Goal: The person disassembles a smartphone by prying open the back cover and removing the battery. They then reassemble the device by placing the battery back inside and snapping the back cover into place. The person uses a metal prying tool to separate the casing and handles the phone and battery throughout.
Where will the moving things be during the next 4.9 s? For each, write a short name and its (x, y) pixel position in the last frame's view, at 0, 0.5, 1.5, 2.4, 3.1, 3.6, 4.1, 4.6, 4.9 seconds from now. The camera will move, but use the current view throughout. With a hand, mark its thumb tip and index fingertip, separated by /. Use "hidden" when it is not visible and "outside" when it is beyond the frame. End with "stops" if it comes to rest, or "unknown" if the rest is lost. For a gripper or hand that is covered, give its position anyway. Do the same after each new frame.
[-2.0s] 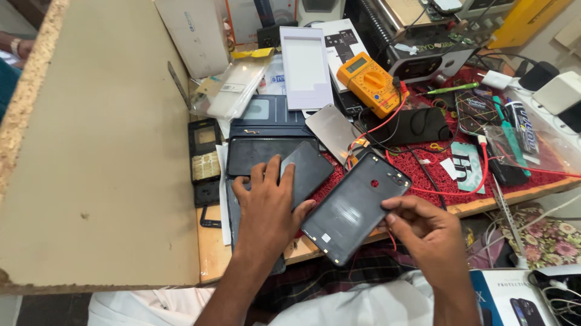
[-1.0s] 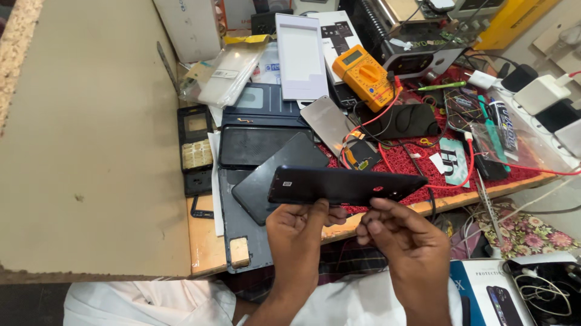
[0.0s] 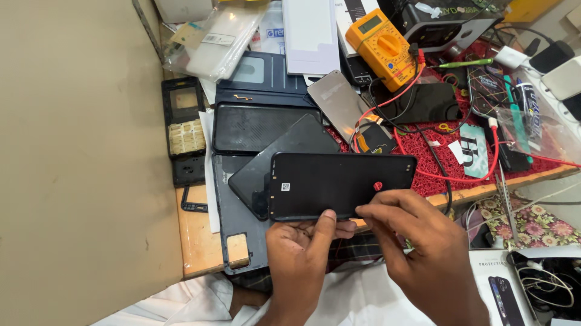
dark blue phone back cover: (341, 187) (344, 191) (348, 190) (342, 195) (349, 204) (355, 210) (353, 215) (367, 232) (303, 223)
left hand: (330, 212)/(342, 214) (335, 222)/(342, 218) (339, 221)/(349, 220) (330, 225)/(336, 227) (338, 232)/(335, 224) (341, 238)/(336, 222) (340, 241)/(339, 230) (348, 261)/(339, 246) (313, 241)/(306, 229)
right hand: (373, 222)/(366, 208) (370, 226)/(369, 213) (376, 234)/(372, 219) (381, 235)/(391, 220) (381, 236)/(385, 227) (387, 237)/(392, 231) (386, 243)/(385, 228) (391, 244)/(399, 237) (414, 255)/(430, 246)

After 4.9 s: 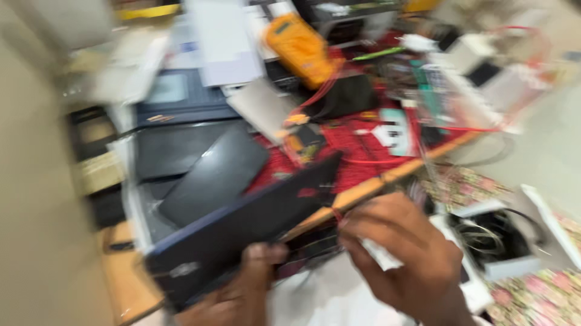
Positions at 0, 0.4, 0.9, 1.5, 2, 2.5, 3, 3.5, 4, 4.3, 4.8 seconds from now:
dark blue phone back cover: (250, 231) (222, 204) (269, 187) (307, 205) (314, 210) (319, 212) (319, 214) (312, 215) stops
perforated metal tweezers: (432, 172) (432, 172) (466, 211) (373, 230) (373, 228) (367, 218) (367, 220) (362, 209) (370, 239) (367, 235) (363, 228)
left hand: (261, 247)/(255, 236) (240, 223)/(234, 204) (276, 211)/(268, 202) (295, 232)/(289, 221) (296, 242)/(291, 225) (297, 249)/(291, 229) (299, 250)/(292, 229) (292, 245)/(289, 231) stops
right hand: (351, 239)/(360, 229) (432, 182)/(447, 166) (469, 211)/(459, 206) (372, 229)/(354, 227) (372, 230)/(358, 227) (364, 230)/(361, 218) (363, 232)/(361, 220) (359, 217)/(350, 207) (366, 242)/(353, 240) (365, 241)/(353, 237) (359, 241)/(352, 227)

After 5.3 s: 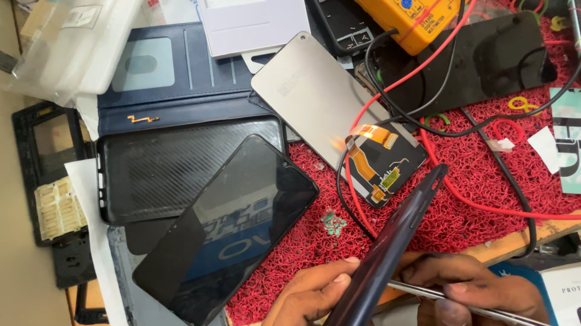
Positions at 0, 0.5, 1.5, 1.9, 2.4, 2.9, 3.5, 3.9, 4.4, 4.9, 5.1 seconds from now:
perforated metal tweezers: (474, 308) (473, 310) (473, 311) (473, 310) (474, 313) (473, 313) (474, 314) (473, 318) (475, 317) (498, 300) (495, 291)
left hand: (349, 299)/(343, 277) (344, 303)/(338, 281) (347, 303)/(340, 280) (348, 300)/(342, 279) (342, 303)/(336, 285) (338, 301)/(341, 288) (336, 292)/(350, 283) (335, 302)/(339, 290) (336, 289)/(352, 277) (334, 313)/(331, 296) (337, 304)/(342, 283)
right hand: (458, 291)/(427, 282) (460, 298)/(443, 292) (459, 292)/(423, 286) (461, 293)/(422, 288) (457, 297)/(438, 288) (458, 292)/(428, 287) (455, 294)/(417, 291) (446, 302)/(422, 289) (453, 298)/(434, 295) (442, 286)/(458, 270) (430, 282)/(450, 267)

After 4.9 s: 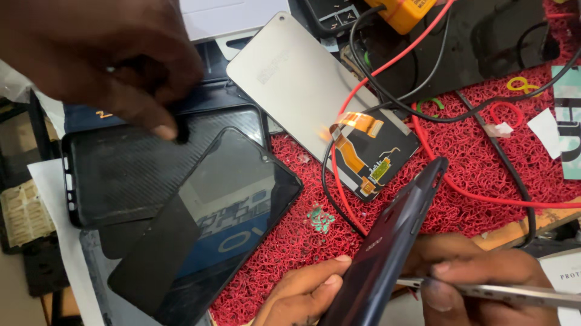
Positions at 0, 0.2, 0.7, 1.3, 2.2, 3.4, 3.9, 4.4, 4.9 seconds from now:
dark blue phone back cover: (379, 257) (376, 257) (365, 254) (364, 250) (360, 249) outside outside outside (260, 288)
perforated metal tweezers: (495, 292) (493, 284) (475, 295) (465, 296) (466, 299) hidden hidden outside outside
left hand: (328, 307)/(325, 290) (332, 297)/(337, 277) (334, 296)/(327, 277) (333, 301)/(328, 283) (340, 296)/(329, 282) outside outside outside/(314, 318) (285, 295)/(276, 265)
right hand: (437, 280)/(453, 263) (425, 276)/(445, 260) (446, 286)/(455, 269) (424, 301)/(443, 283) (428, 293)/(442, 273) outside/(443, 301) outside/(438, 302) outside (490, 193)/(507, 193)

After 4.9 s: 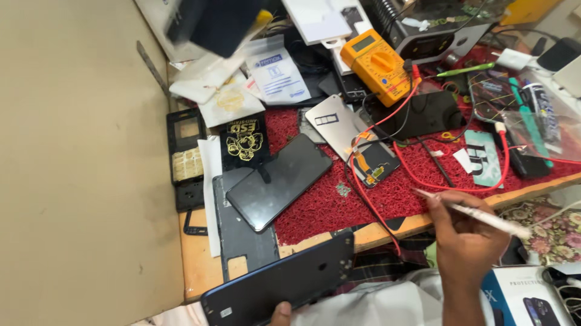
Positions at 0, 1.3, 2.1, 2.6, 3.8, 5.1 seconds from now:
dark blue phone back cover: (280, 283) (324, 278) (442, 285) (457, 267) (432, 268) (387, 169)
black smartphone: (279, 182) (279, 182) (279, 182) (287, 170) (286, 165) (311, 160)
perforated metal tweezers: (472, 213) (456, 232) stops
left hand: (300, 289)/(294, 267) (308, 299)/(312, 274) (398, 319)/(400, 313) (306, 190)/(288, 146) (299, 188)/(280, 144) (290, 127)/(303, 133)
right hand: (445, 202)/(454, 202) (432, 271)/(457, 254) outside/(451, 231) (447, 306)/(454, 222) (423, 313)/(428, 229) (400, 192)/(368, 173)

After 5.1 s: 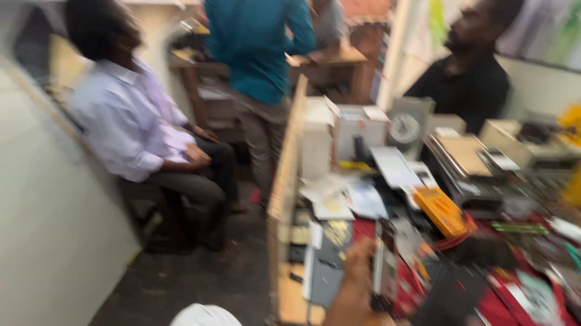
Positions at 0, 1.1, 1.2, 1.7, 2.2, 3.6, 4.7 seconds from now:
dark blue phone back cover: (449, 294) (415, 295) (414, 294) (406, 281) (407, 284) (405, 283) (400, 282)
black smartphone: (383, 264) (396, 280) (396, 280) (396, 278) (401, 282) (397, 281) (392, 280)
left hand: (371, 237)/(380, 244) (390, 270)/(396, 265) (389, 272)/(393, 266) (389, 273)/(393, 267) (391, 276)/(397, 266) (385, 273)/(395, 260) (383, 269)/(389, 257)
right hand: (462, 317)/(432, 294) (413, 295)/(418, 274) (412, 293)/(417, 273) (398, 287)/(412, 265) (400, 289)/(412, 263) (395, 289)/(411, 256) (404, 282)/(409, 263)

